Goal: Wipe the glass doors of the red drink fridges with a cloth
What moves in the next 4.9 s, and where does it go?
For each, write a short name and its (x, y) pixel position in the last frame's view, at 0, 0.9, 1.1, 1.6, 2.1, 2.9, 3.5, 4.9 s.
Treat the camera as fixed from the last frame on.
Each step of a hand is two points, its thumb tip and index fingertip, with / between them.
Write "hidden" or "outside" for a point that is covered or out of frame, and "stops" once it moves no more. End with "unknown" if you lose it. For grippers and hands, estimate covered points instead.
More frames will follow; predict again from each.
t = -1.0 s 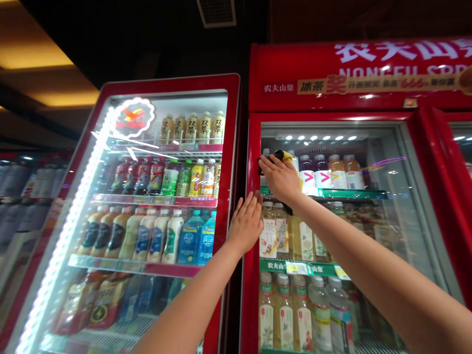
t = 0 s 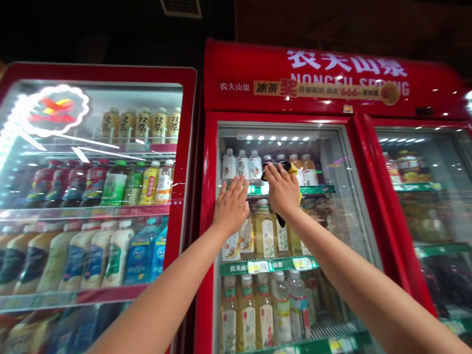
yellow and black cleaning cloth: (283, 183) (326, 178) (333, 166) (351, 164) (348, 160) (346, 155) (343, 153) (310, 152)
left hand: (245, 202)/(249, 182) (277, 198)/(281, 179) (287, 198)/(292, 181) (308, 197)/(313, 181) (318, 188)/(322, 170) (312, 180)/(312, 164) (305, 178)/(305, 163) (260, 186)/(264, 170)
right hand: (271, 179)/(263, 163) (317, 173)/(309, 156) (324, 167)/(315, 152) (345, 162)/(333, 152) (347, 158)/(338, 144) (347, 150)/(338, 140) (336, 153)/(322, 141) (296, 151)/(286, 142)

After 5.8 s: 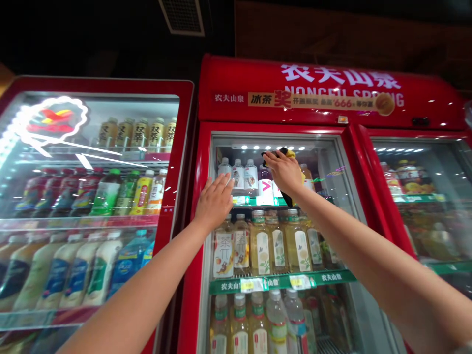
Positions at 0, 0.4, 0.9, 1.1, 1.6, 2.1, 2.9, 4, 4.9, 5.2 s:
yellow and black cleaning cloth: (285, 167) (275, 173) (260, 173) (243, 173) (231, 179) (225, 177) (235, 177) (281, 167) (330, 164) (342, 177)
left hand: (230, 196)/(235, 180) (220, 201)/(227, 187) (219, 203)/(224, 189) (214, 207)/(219, 193) (206, 213)/(211, 194) (204, 214)/(211, 196) (204, 213)/(211, 193) (244, 197)/(250, 178) (285, 193)/(290, 177) (293, 193)/(297, 178)
right hand: (272, 168)/(259, 158) (259, 169)/(248, 163) (245, 170)/(236, 162) (228, 171)/(219, 164) (216, 181)/(201, 175) (211, 177)/(194, 177) (218, 172)/(208, 162) (272, 166)/(263, 153) (324, 162)/(316, 149) (340, 168)/(336, 156)

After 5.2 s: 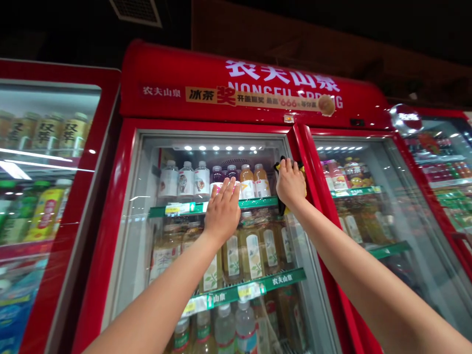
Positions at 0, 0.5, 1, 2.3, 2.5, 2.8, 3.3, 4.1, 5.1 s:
yellow and black cleaning cloth: (288, 180) (289, 173) (287, 161) (235, 172) (225, 167) (210, 180) (181, 183) (149, 170) (180, 163)
left hand: (234, 202)/(239, 185) (245, 194)/(249, 178) (237, 189)/(240, 173) (164, 202)/(177, 182) (149, 204)/(162, 184) (136, 211)/(148, 190) (124, 215)/(133, 191) (120, 220)/(130, 201) (139, 214)/(154, 195)
right hand: (284, 172)/(283, 159) (286, 166)/(282, 153) (276, 157)/(269, 146) (216, 172)/(206, 165) (207, 164)/(202, 153) (193, 181)/(182, 170) (163, 185)/(150, 176) (128, 172)/(109, 165) (162, 160)/(158, 151)

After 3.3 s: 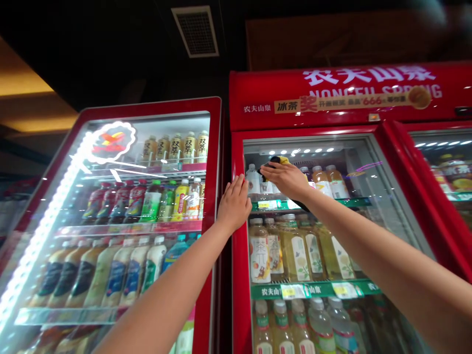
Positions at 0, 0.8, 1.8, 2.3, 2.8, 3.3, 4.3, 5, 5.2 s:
yellow and black cleaning cloth: (283, 175) (257, 165) (279, 159) (309, 155) (338, 152) (371, 149) (398, 187) (411, 164) (414, 166)
left hand: (247, 199)/(249, 181) (244, 202)/(246, 189) (256, 199)/(263, 185) (289, 198)/(295, 183) (313, 192)/(317, 177) (328, 190)/(334, 175) (367, 210)/(369, 191) (375, 208)/(377, 189) (377, 208)/(380, 189)
right hand: (270, 177)/(257, 170) (244, 167)/(229, 162) (267, 157)/(259, 150) (302, 154)/(291, 144) (333, 151)/(319, 141) (360, 145)/(348, 134) (387, 181)/(367, 174) (400, 163)/(387, 152) (406, 163)/(391, 152)

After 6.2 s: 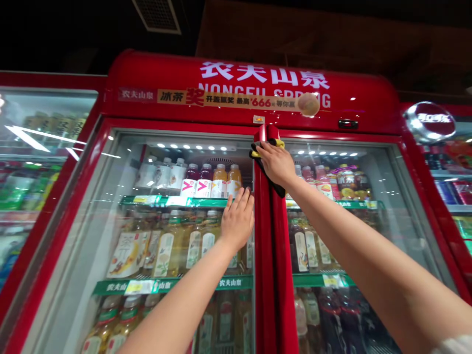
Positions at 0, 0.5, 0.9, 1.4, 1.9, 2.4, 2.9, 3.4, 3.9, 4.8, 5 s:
yellow and black cleaning cloth: (271, 160) (276, 189) (280, 233) (289, 280) (292, 289) (283, 191) (278, 151) (278, 145) (281, 166) (286, 213) (289, 228)
left hand: (251, 212)/(254, 196) (264, 230)/(261, 214) (265, 272)/(263, 248) (265, 298)/(270, 261) (265, 304)/(274, 273) (263, 209)/(268, 187) (264, 164)/(265, 147) (264, 152)/(265, 138) (265, 176)/(268, 159) (268, 230)/(274, 209) (268, 246)/(276, 224)
right hand: (262, 158)/(255, 149) (268, 191)/(257, 182) (273, 239)/(262, 227) (280, 284)/(266, 266) (285, 293)/(268, 275) (276, 193)/(266, 185) (273, 152)/(264, 143) (273, 144)/(263, 135) (277, 167)/(266, 156) (283, 221)/(271, 206) (285, 235)/(272, 219)

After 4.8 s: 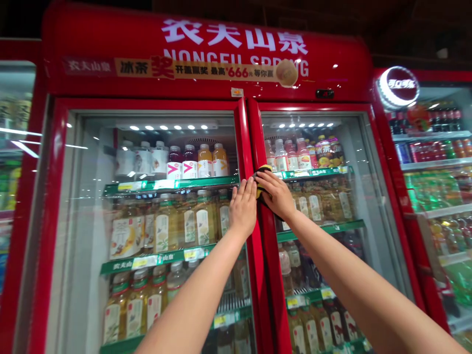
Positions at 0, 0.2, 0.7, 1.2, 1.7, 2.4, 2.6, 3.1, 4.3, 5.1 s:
yellow and black cleaning cloth: (267, 184) (270, 196) (272, 218) (270, 185) (273, 138) (275, 125) (276, 129) (279, 128) (315, 135) (331, 125)
left hand: (252, 201)/(257, 182) (253, 213)/(259, 195) (253, 239)/(263, 218) (253, 202)/(258, 185) (257, 156)/(259, 140) unknown
right hand: (265, 191)/(253, 179) (267, 203)/(255, 191) (271, 227)/(258, 212) (270, 189)/(255, 182) (270, 138)/(259, 133) (269, 125)/(262, 118) (266, 129)/(259, 120) (275, 131)/(267, 121) (308, 130)/(301, 119) (324, 123)/(318, 111)

